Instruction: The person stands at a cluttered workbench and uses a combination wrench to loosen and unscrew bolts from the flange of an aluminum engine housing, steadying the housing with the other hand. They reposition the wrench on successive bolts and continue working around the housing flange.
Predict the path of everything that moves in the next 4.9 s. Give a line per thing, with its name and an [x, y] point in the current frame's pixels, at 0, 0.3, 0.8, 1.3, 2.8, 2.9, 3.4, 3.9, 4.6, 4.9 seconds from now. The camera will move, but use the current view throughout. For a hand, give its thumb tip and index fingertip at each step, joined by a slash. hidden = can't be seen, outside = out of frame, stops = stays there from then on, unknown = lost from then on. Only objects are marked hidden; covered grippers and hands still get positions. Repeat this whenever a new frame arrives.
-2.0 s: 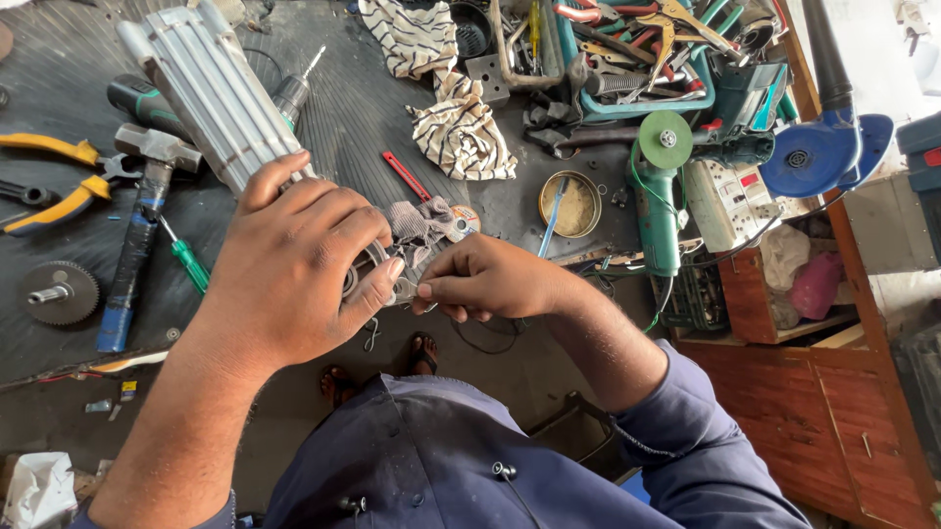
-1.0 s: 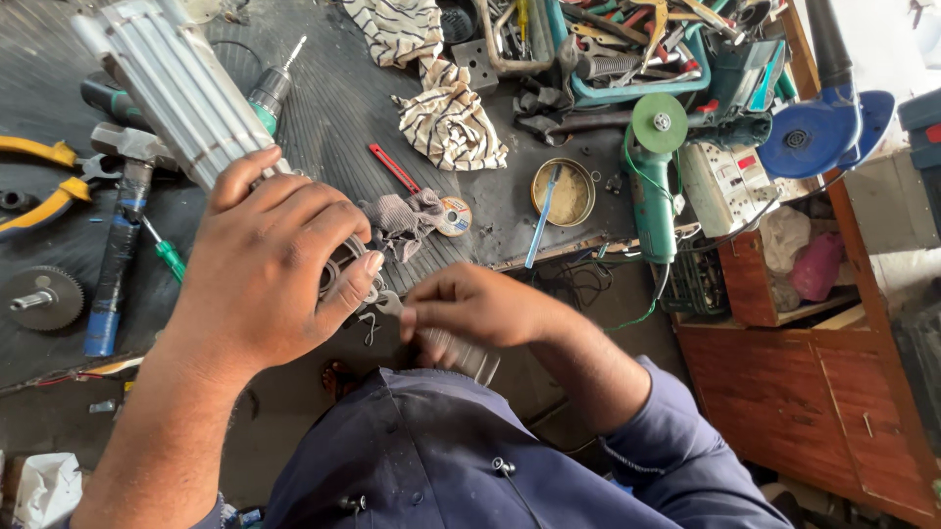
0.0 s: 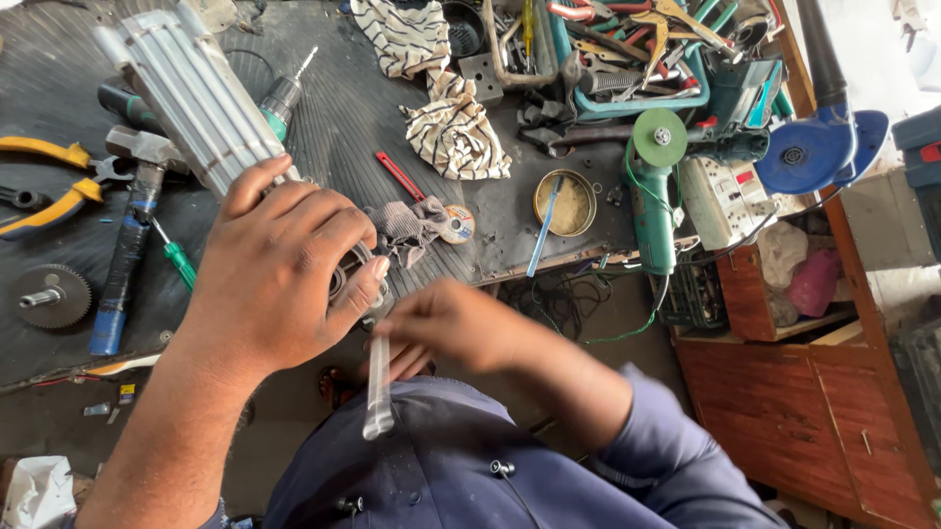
steel combination wrench: [379, 367] [385, 424] [440, 296] [459, 279] [430, 310] [432, 299] [424, 311] [434, 328] [432, 290] [415, 336]
left hand: [379, 262]/[360, 241] [386, 260]/[365, 237] [383, 260]/[359, 242] [382, 258]/[358, 241] [379, 258]/[359, 245] [374, 246]/[358, 240] [380, 229]/[353, 233] [382, 229]/[356, 233] [375, 230]/[352, 232] [385, 229]/[361, 234]
right hand: [378, 333]/[373, 359] [363, 401]/[358, 420] [417, 291]/[416, 313] [410, 278]/[420, 290] [409, 298]/[396, 318] [408, 294]/[400, 317] [397, 293]/[389, 314] [411, 305]/[391, 326] [402, 284]/[399, 307] [395, 303]/[376, 325]

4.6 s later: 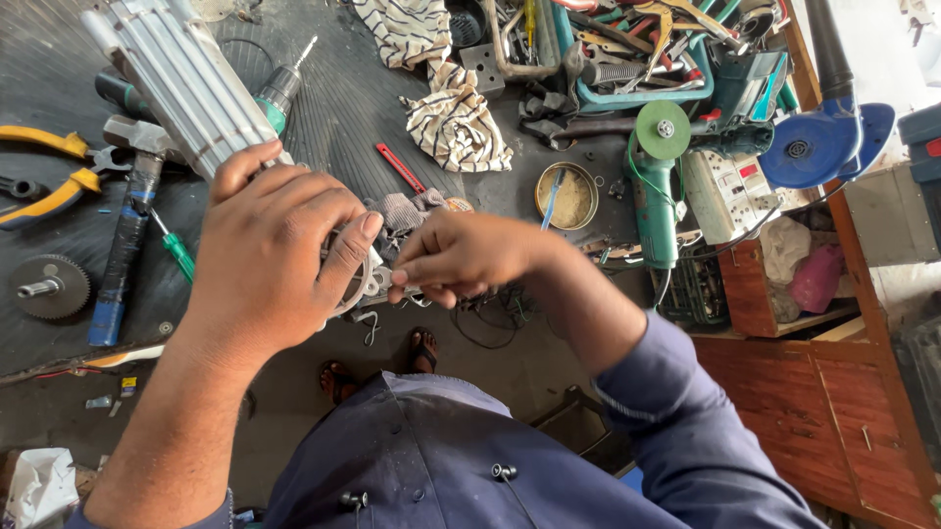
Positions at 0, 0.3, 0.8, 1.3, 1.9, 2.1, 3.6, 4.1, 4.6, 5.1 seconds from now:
steel combination wrench: [432, 282] [415, 329] [431, 306] [445, 275] [427, 328] [430, 313] [439, 286] [444, 281] [445, 296] [434, 326]
right hand: [401, 276]/[399, 299] [395, 295]/[376, 317] [409, 289]/[396, 310] [399, 275]/[399, 298] [407, 299]/[389, 318] [403, 291]/[394, 313] [398, 286]/[398, 308] [406, 282]/[406, 305] [397, 281]/[395, 307] [410, 292]/[392, 315]

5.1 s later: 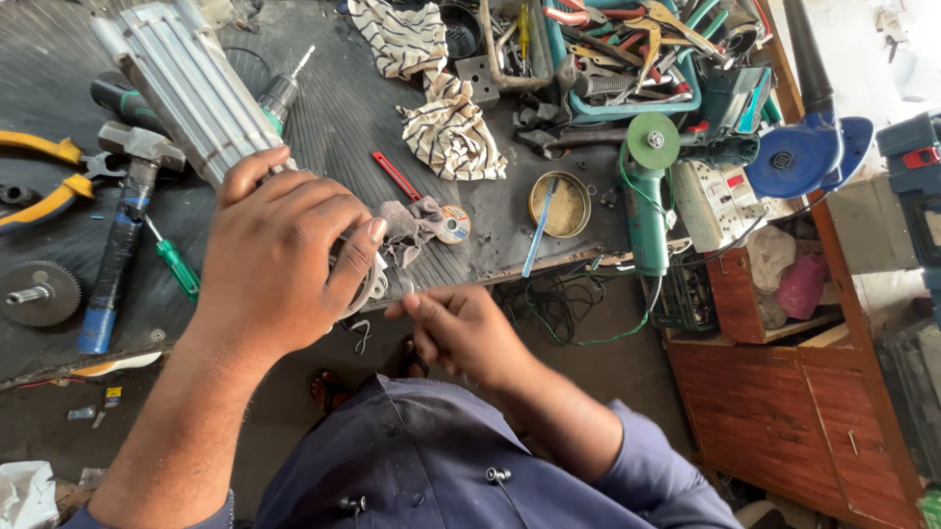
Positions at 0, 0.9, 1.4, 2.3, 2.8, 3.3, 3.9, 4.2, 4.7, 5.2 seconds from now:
ribbed aluminum engine housing: [219, 126] [211, 130] [223, 127] [221, 122] [215, 125] [215, 120] [214, 124] [215, 130] [211, 143] [207, 144]
steel combination wrench: [431, 332] [431, 298] [428, 329] [412, 329] [423, 297] [414, 284] [405, 326] [447, 308] [430, 288] [441, 275]
right hand: [408, 299]/[389, 321] [380, 286]/[406, 319] [394, 289]/[403, 336] [390, 285]/[382, 330] [391, 286]/[416, 317] [384, 284]/[404, 313] [388, 286]/[376, 320] [413, 296]/[417, 299] [389, 289]/[402, 286] [386, 286]/[407, 280]

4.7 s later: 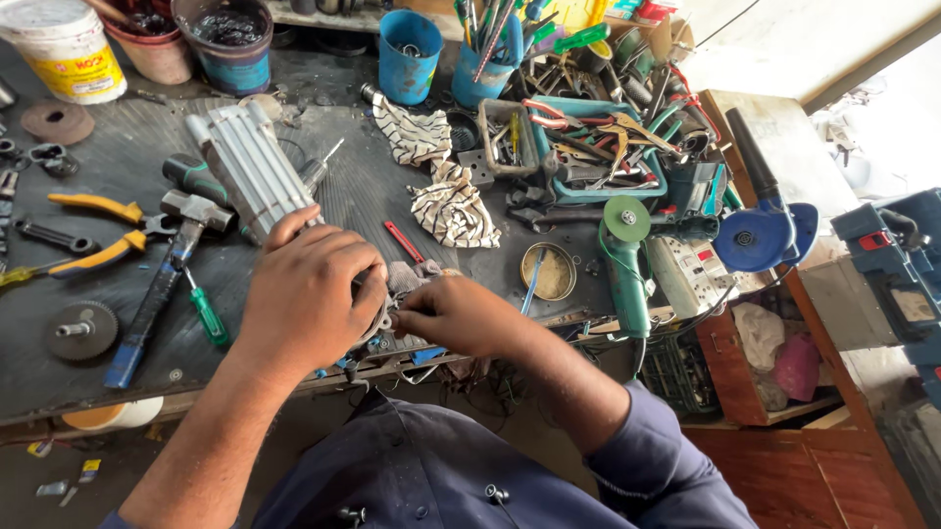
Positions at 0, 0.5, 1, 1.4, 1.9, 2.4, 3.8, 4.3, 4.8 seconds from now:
steel combination wrench: [429, 326] [439, 315] [430, 325] [435, 321] [440, 337] [416, 379] [437, 328] [418, 366] [437, 329]
right hand: [394, 323]/[405, 325] [391, 320]/[409, 320] [399, 321]/[414, 327] [406, 320]/[403, 328] [404, 324]/[405, 340] [394, 334]/[386, 364] [399, 320]/[407, 345] [400, 333]/[385, 359] [391, 321]/[422, 348]

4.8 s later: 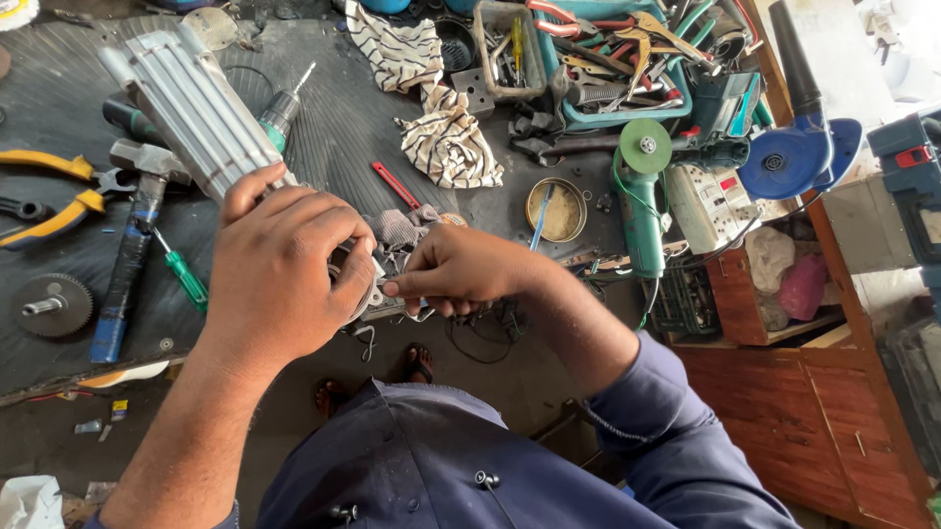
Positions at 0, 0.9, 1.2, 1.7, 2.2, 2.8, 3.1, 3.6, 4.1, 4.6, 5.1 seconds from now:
steel combination wrench: [438, 295] [416, 325] [424, 313] [420, 304] [418, 315] [405, 326] [415, 338] [423, 292] [415, 284] [408, 338] [433, 316]
right hand: [386, 291]/[422, 315] [385, 301]/[406, 342] [384, 294]/[416, 331] [376, 290]/[399, 326] [386, 290]/[408, 329] [383, 294]/[392, 328] [396, 304]/[407, 328] [402, 285]/[416, 285] [391, 288]/[411, 279] [386, 311]/[383, 331] [404, 298]/[404, 319]

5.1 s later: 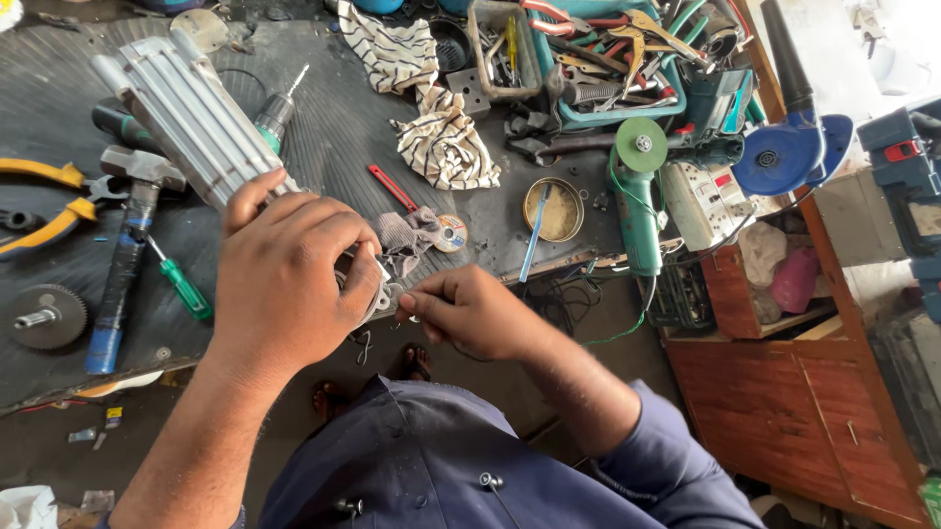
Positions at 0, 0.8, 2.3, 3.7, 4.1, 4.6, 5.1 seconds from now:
steel combination wrench: [435, 320] [435, 295] [417, 340] [427, 330] [453, 295] [420, 338] [433, 317]
right hand: [406, 303]/[405, 324] [400, 294]/[408, 313] [389, 303]/[382, 333] [396, 301]/[392, 330] [389, 300]/[411, 321] [395, 306]/[386, 339] [392, 309]/[408, 335]

